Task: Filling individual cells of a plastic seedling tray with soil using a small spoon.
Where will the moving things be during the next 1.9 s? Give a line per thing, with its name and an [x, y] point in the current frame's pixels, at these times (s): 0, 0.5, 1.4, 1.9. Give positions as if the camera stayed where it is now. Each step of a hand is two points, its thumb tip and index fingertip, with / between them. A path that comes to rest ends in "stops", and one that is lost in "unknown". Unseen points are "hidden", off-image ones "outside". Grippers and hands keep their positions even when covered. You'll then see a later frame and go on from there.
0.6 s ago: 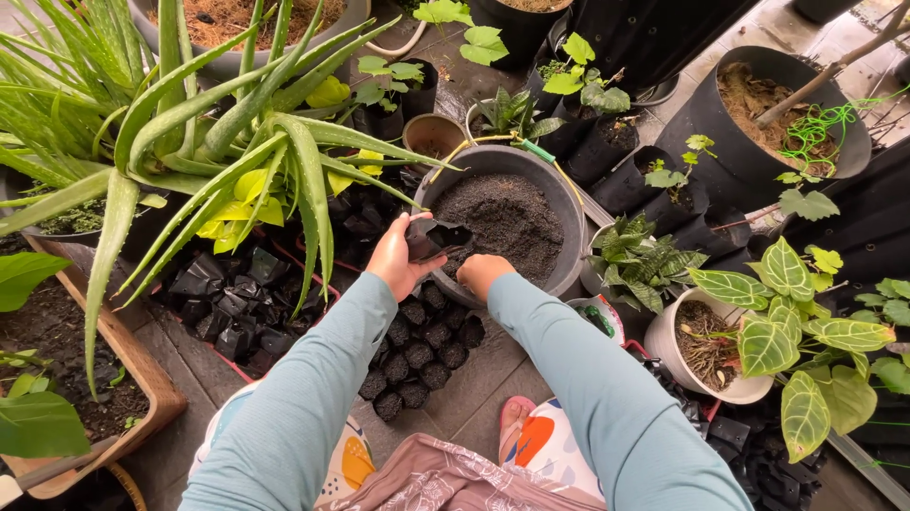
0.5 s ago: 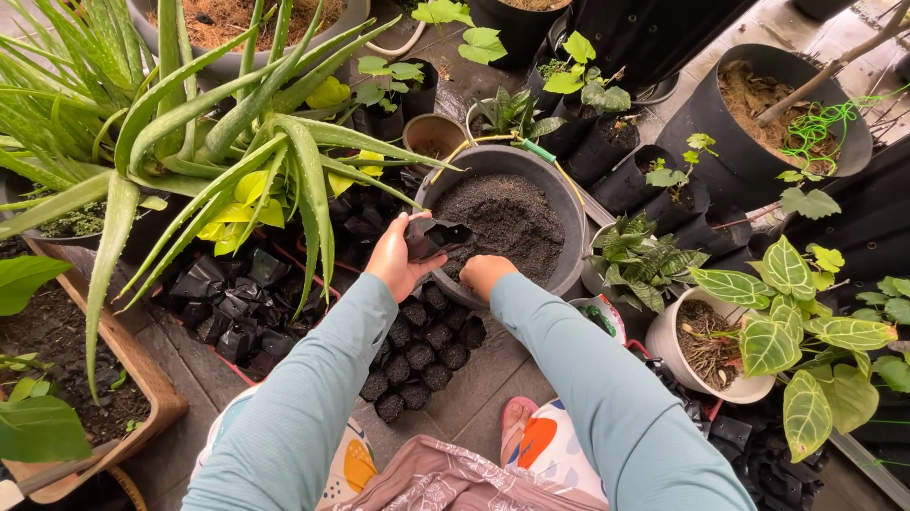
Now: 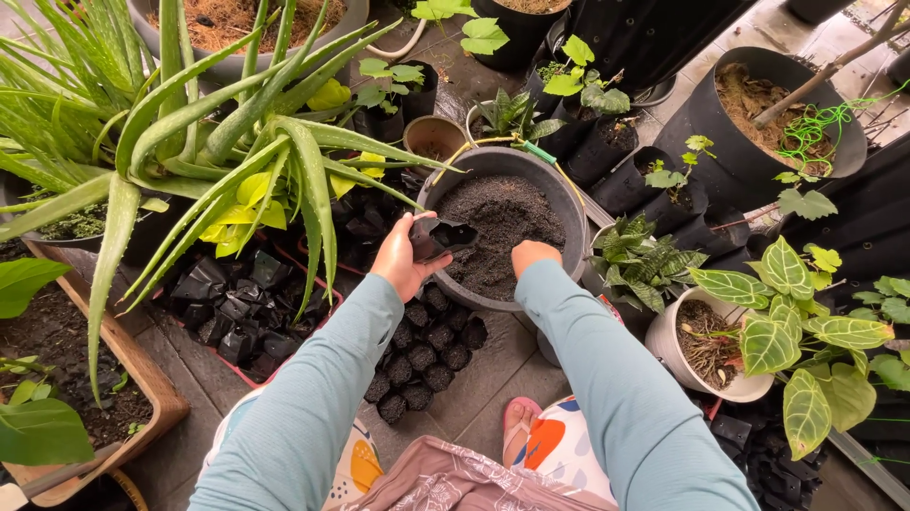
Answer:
small black plastic seedling bag: [438, 238] [442, 238] [444, 239] [456, 247]
small spoon: [467, 240] [470, 224] [499, 259] [516, 251]
left hand: [405, 214]/[431, 212] [410, 210]/[437, 209] [415, 212]/[441, 215] [430, 220]/[453, 223]
right hand: [531, 265]/[527, 267] [496, 238]/[489, 230] [507, 268]/[507, 268] [526, 244]/[522, 252]

